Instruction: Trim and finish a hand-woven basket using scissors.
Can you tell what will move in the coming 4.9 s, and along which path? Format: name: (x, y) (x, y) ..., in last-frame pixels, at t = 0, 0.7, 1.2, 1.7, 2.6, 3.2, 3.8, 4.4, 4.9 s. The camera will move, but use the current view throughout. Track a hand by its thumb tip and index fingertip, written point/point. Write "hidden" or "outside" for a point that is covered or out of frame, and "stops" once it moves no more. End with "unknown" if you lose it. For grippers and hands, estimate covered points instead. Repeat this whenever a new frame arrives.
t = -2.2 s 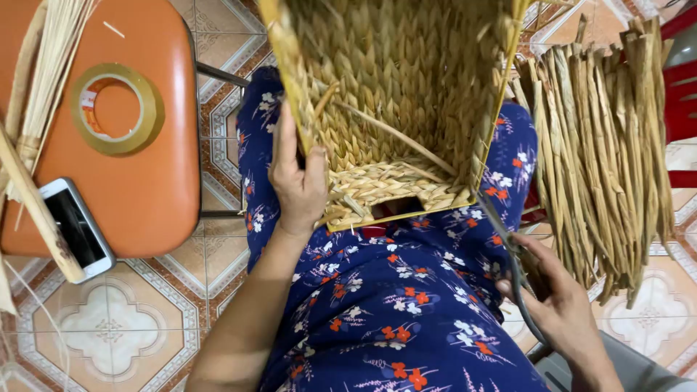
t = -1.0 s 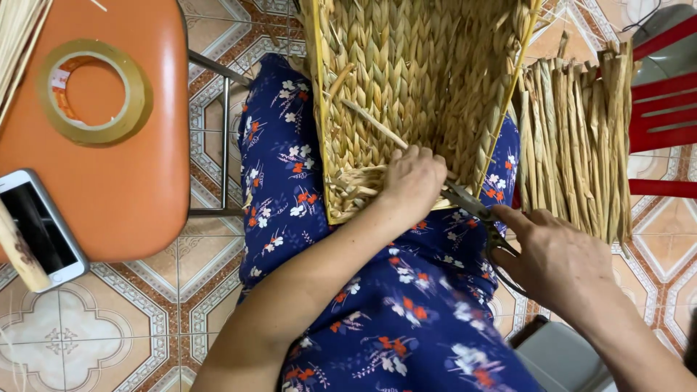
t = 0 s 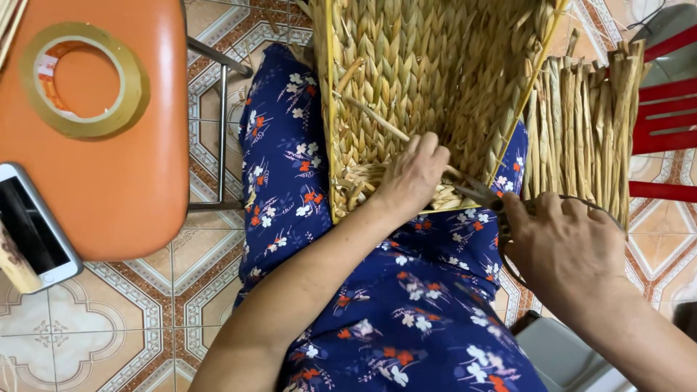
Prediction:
woven basket: (427, 98) (430, 93) (430, 93) (430, 93) (408, 113) (413, 115) (421, 115) stops
metal scissors: (501, 207) (501, 214) (480, 243) (492, 238) (487, 234) (471, 226) (438, 222) (445, 214) (435, 210)
long straw strand: (401, 135) (404, 122) outside hidden hidden hidden hidden hidden hidden
left hand: (430, 160)/(430, 160) (446, 134)/(437, 134) outside (554, 123)/(562, 112) (379, 174)/(377, 172) (390, 174)/(378, 165) (373, 156)/(383, 148) (389, 173)/(388, 172) (390, 170)/(384, 169)
right hand: (508, 240)/(513, 197) (502, 248)/(509, 198) (476, 265)/(495, 232) (490, 272)/(506, 229) (482, 264)/(498, 224) (480, 258)/(474, 202) (443, 247)/(436, 201) (444, 245)/(447, 198) (435, 237)/(431, 198)

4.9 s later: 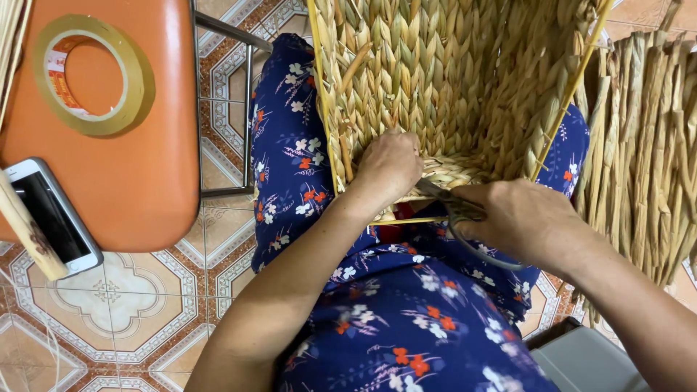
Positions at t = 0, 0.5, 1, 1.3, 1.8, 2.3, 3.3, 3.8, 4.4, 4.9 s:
woven basket: (449, 98) (450, 100) (453, 100) (451, 103) (448, 109) (458, 113) (471, 107) (468, 104) (449, 103) (435, 105)
metal scissors: (457, 207) (496, 212) (482, 202) (478, 201) (495, 228) (469, 241) (476, 220) (455, 217) (449, 221) (450, 222)
left hand: (414, 159)/(408, 158) (415, 149)/(426, 142) (430, 150)/(433, 148) (428, 151)/(434, 146) (400, 153)/(399, 154) (396, 181)/(393, 181) (399, 62)/(350, 7) (346, 99)/(324, 61) (381, 184)/(383, 174) (371, 175)/(372, 172)
right hand: (454, 236)/(455, 192) (502, 257)/(510, 191) (473, 243)/(496, 191) (477, 228)/(486, 195) (501, 274)/(511, 216) (481, 297)/(476, 230) (475, 246)/(489, 199) (455, 248)/(469, 207) (449, 253)/(463, 207) (451, 255)/(464, 209)

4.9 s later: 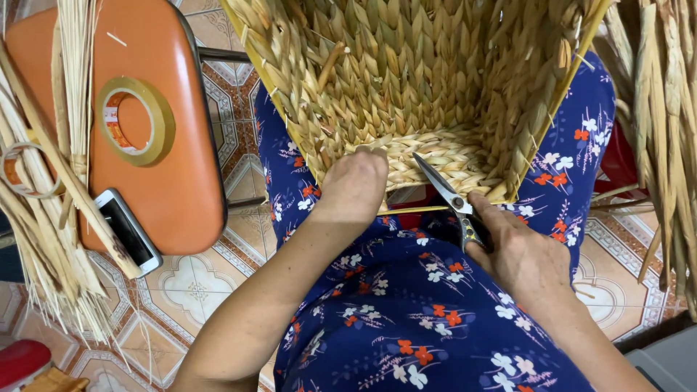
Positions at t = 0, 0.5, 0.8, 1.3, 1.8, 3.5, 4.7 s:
woven basket: (414, 93) (401, 96) (401, 97) (390, 96) (409, 102) (439, 104) (420, 97)
metal scissors: (462, 211) (461, 212) (461, 213) (442, 221) (423, 219) (436, 233) (452, 233)
left hand: (368, 175)/(372, 171) (368, 170)/(372, 162) (365, 169)/(371, 164) (362, 172)/(367, 156) (379, 155)/(373, 153) outside (371, 160)/(372, 144)
right hand: (469, 247)/(476, 195) (467, 250)/(475, 196) (467, 250)/(476, 197) (450, 262)/(449, 200) (425, 249)/(418, 196) (433, 264)/(429, 214) (458, 263)/(458, 219)

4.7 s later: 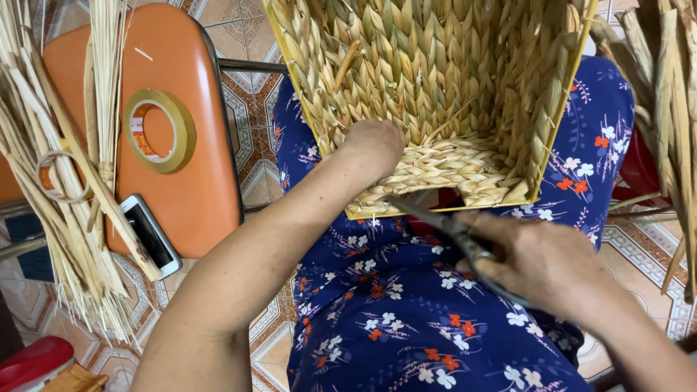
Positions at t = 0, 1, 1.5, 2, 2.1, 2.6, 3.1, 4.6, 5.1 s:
woven basket: (427, 98) (434, 86) (425, 79) (413, 79) (410, 78) (414, 84) (449, 85) (440, 90) (443, 90)
metal scissors: (457, 233) (435, 195) (453, 208) (532, 168) (582, 135) (623, 65) (664, 73) (580, 202) (576, 190)
left hand: (378, 161)/(379, 145) (393, 126)/(394, 119) outside unknown
right hand: (463, 264)/(464, 219) (437, 214)/(450, 189) (446, 230)/(461, 190) (522, 195)/(541, 152) (557, 166)/(587, 108) (583, 108)/(656, 32) (639, 124)/(665, 94) (586, 248)/(606, 194) (581, 264)/(608, 183)

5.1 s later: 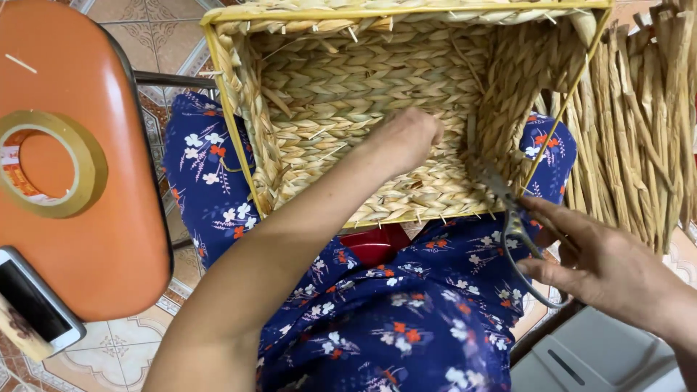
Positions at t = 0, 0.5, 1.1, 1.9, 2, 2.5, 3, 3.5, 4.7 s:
woven basket: (392, 114) (401, 117) (405, 121) (403, 121) (404, 121) (400, 116) (396, 118) stops
metal scissors: (512, 209) (485, 207) (456, 192) (474, 201) (468, 197) (474, 191) (501, 227) (484, 225) (501, 252)
left hand: (414, 134)/(433, 137) (428, 156)/(432, 160) (426, 141)/(425, 150) (432, 146)/(438, 142) (430, 146)/(435, 146) (427, 117)/(441, 115) (420, 185)/(417, 184) (421, 156)/(419, 160) (432, 170)/(429, 172)
right hand: (522, 273)/(532, 203) (489, 243)/(506, 200) (458, 212)/(461, 178) (479, 239)/(493, 192) (474, 231)/(485, 190) (493, 225)/(493, 186) (514, 266)/(516, 220) (505, 261)/(495, 214) (524, 295)/(510, 238)

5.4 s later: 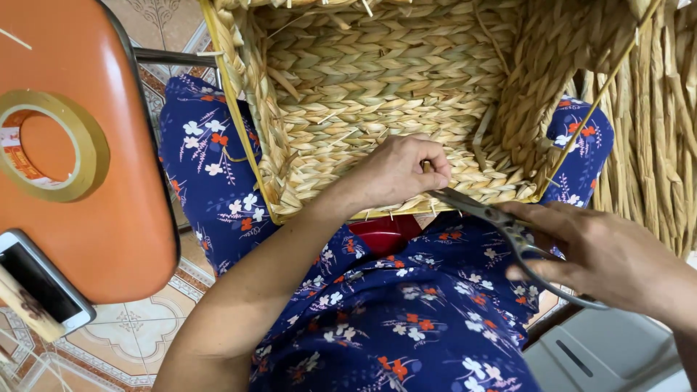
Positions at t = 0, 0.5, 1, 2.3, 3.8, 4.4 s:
woven basket: (408, 103) (416, 99) (421, 99) (418, 100) (432, 101) (434, 102)
metal scissors: (507, 225) (517, 203) (477, 188) (461, 189) (466, 185) (449, 182)
left hand: (446, 182)/(440, 180) (399, 139)/(403, 130) (381, 149)/(387, 150) (375, 123)/(374, 120) (389, 130)/(378, 127) (403, 132)/(393, 125)
right hand: (523, 272)/(516, 212) (526, 264)/(526, 185) (483, 238)/(489, 180) (474, 220)/(466, 177) (460, 232)/(480, 167) (453, 218)/(461, 167)

